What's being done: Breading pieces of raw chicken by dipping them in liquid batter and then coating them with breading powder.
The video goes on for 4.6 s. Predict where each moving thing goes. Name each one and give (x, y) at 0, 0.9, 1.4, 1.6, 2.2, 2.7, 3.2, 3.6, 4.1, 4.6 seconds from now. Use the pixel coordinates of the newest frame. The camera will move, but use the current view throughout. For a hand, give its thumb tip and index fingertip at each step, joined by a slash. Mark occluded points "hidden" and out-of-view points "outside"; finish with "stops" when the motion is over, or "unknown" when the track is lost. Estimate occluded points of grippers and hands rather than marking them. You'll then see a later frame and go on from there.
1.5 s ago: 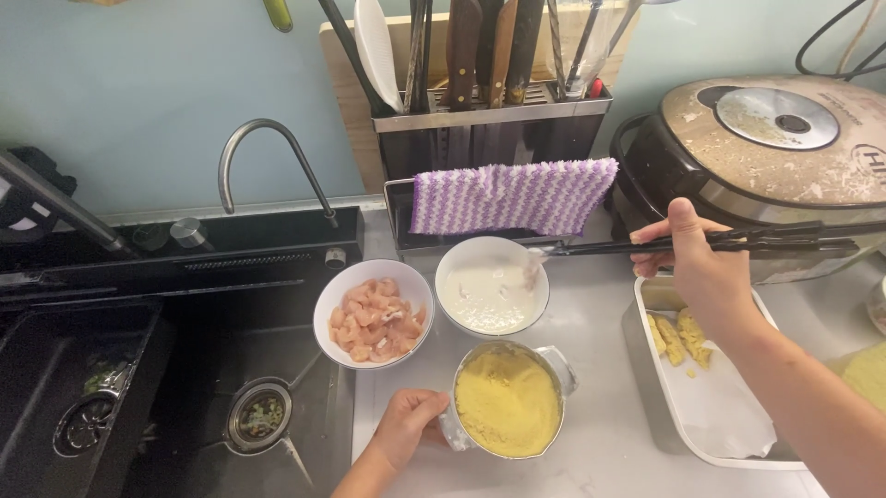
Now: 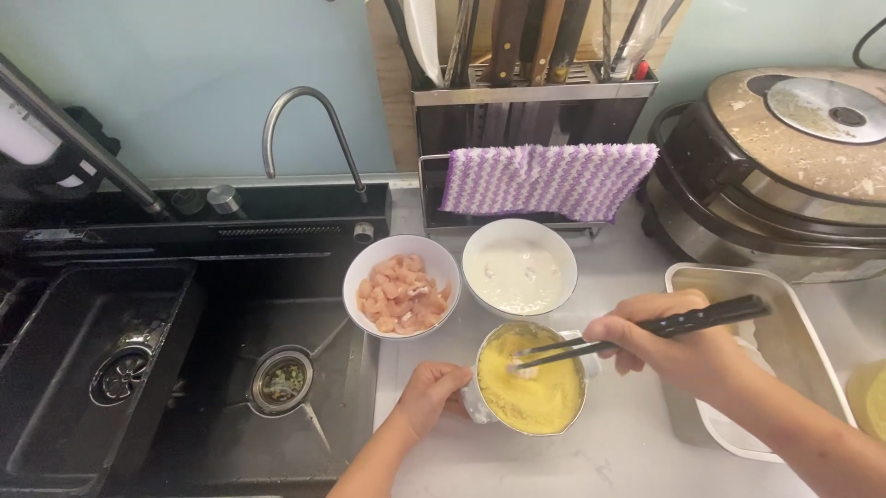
black chopsticks: (644, 333) (525, 198) stops
right hand: (598, 315)/(604, 342) (517, 258)/(536, 263) (513, 382)/(509, 362) (505, 373)/(510, 328) (518, 380)/(512, 334) (512, 378)/(509, 340) (510, 373)/(500, 346) stops

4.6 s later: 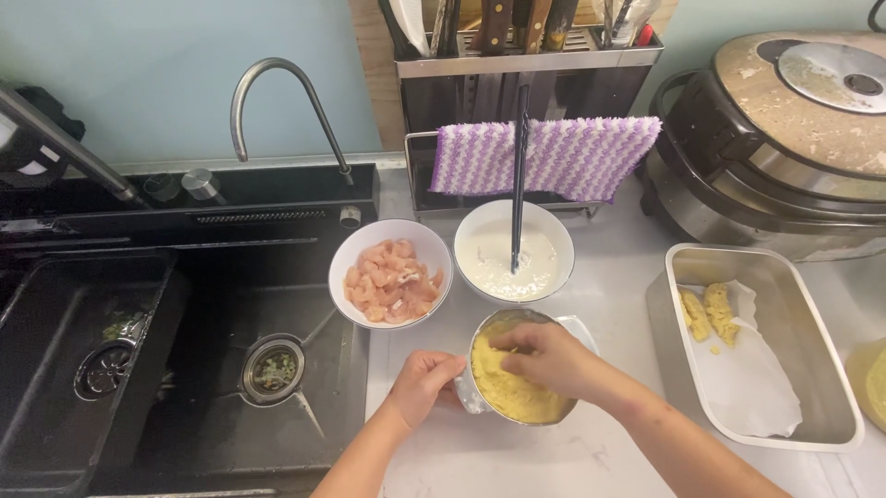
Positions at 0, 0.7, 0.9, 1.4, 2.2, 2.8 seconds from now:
small metal pot of yellow breading powder: (523, 367) (524, 365) (528, 366) (528, 366) (494, 369) (515, 370)
left hand: (461, 359)/(472, 380) (462, 358)/(471, 380) (463, 358)/(472, 381) (464, 359)/(473, 383) (431, 366)/(437, 381) (445, 366)/(450, 382)
right hand: (509, 361)/(495, 338) (514, 361)/(497, 335) (513, 360)/(497, 337) (512, 365)/(494, 335) (754, 290)/(740, 265) (717, 292)/(712, 274)

